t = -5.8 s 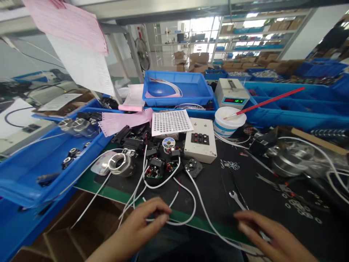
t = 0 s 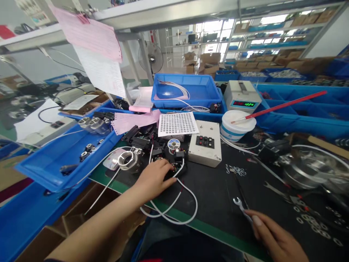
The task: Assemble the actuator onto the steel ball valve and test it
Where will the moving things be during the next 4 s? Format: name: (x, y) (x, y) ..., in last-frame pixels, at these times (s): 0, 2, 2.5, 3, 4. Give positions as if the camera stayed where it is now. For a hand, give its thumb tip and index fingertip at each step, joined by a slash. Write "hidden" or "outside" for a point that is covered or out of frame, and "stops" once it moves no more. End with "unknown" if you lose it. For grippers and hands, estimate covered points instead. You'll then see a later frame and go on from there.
open actuator with circuit board and white cable: (156, 156) (156, 156) (144, 166) (139, 164) (148, 171)
open actuator with circuit board and white cable: (176, 167) (167, 173) (167, 177) (156, 180) (164, 176)
left hand: (175, 177)/(174, 169) (166, 198)/(168, 187) (164, 182)/(169, 170) (161, 187)/(168, 174) (136, 180)/(133, 171)

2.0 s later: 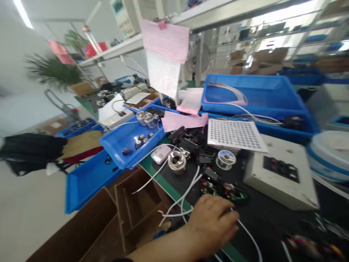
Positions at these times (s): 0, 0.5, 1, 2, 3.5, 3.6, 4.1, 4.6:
steel ball valve with black actuator: (178, 159) (178, 159) (178, 159) (178, 159) (175, 158) (174, 158) (163, 154) (183, 176)
open actuator with circuit board and white cable: (210, 186) (201, 174) (195, 170) (202, 179) (189, 165) stops
open actuator with circuit board and white cable: (234, 194) (233, 199) (216, 196) (221, 192) (215, 189) (217, 191) (206, 182) (205, 184)
left hand: (236, 228)/(237, 214) (227, 203)/(234, 190) (222, 207)/(233, 195) (189, 184)/(186, 174) (180, 165)/(171, 151) (179, 165)/(169, 150) (170, 163)/(156, 147) (192, 190)/(176, 165)

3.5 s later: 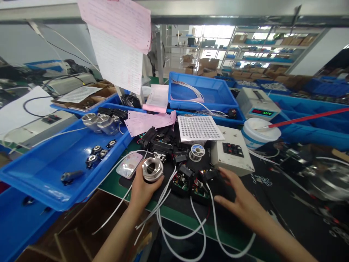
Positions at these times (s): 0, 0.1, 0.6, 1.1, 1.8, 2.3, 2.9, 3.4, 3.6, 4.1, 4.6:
steel ball valve with black actuator: (153, 167) (152, 168) (139, 169) (171, 190) (238, 218) (256, 214) (253, 210) stops
open actuator with circuit board and white cable: (201, 189) (202, 189) (189, 183) (188, 185) (174, 171) stops
left hand: (161, 175)/(147, 160) (160, 175)/(145, 161) (151, 178)/(128, 162) (185, 205)/(161, 180) (258, 229)/(238, 206) (278, 234)/(253, 205) (223, 173)/(220, 172) (212, 171)/(211, 172) (214, 168)/(211, 169) (251, 188)/(247, 186) (311, 215)/(289, 204)
right hand: (215, 194)/(216, 170) (215, 207)/(217, 178) (188, 194)/(191, 173) (186, 196)/(186, 176) (306, 233)/(292, 225) outside/(345, 223) outside (292, 230)/(286, 223) (256, 206)/(254, 210) (268, 201)/(265, 205) (307, 222)/(307, 217)

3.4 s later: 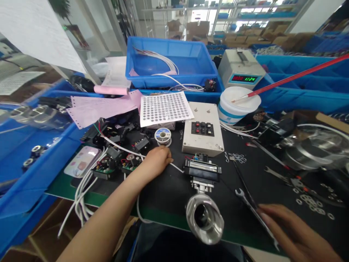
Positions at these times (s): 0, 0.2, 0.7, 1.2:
left hand: (171, 160)/(170, 160) (171, 156)/(169, 158) (197, 182)/(196, 179) (261, 220)/(238, 201)
right hand: (249, 219)/(245, 209) (212, 197)/(212, 199) (225, 189)/(223, 193) (255, 228)/(255, 223)

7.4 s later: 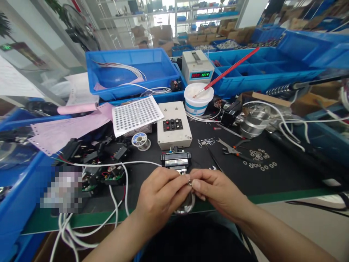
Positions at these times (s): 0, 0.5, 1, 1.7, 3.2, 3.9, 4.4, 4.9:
steel ball valve with black actuator: (180, 182) (180, 188) (180, 188) (181, 187) (183, 184) (181, 187) stops
left hand: (186, 187)/(192, 178) (167, 185)/(178, 181) (172, 181)/(184, 179) (162, 159)/(173, 148) (203, 203)/(202, 187) (163, 185)/(167, 181) (164, 182)/(165, 181) (166, 181)/(164, 179)
right hand: (193, 181)/(191, 188) (188, 177)/(186, 178) (188, 176)/(187, 177) (209, 184)/(198, 177) (244, 172)/(246, 172) (185, 177)/(177, 170) (171, 203)/(162, 183) (176, 203)/(167, 179)

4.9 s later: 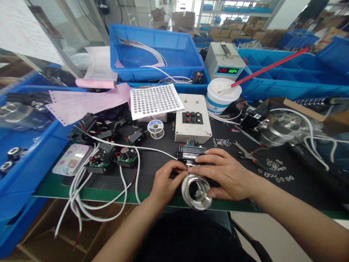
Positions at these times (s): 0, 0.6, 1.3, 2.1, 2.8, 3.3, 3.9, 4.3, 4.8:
steel ball valve with black actuator: (195, 183) (195, 183) (195, 186) (196, 185) (191, 180) (192, 174) (193, 181) stops
left hand: (187, 172)/(185, 170) (187, 173)/(187, 171) (185, 173)/(184, 171) (184, 175)/(182, 172) (193, 162)/(188, 147) unknown
right hand: (207, 197)/(192, 171) (212, 195)/(195, 167) (202, 205)/(186, 175) (203, 216)/(181, 185) (312, 158)/(306, 148) (307, 161)/(297, 158) (271, 166)/(269, 165) (208, 172)/(208, 173) (213, 171)/(212, 174)

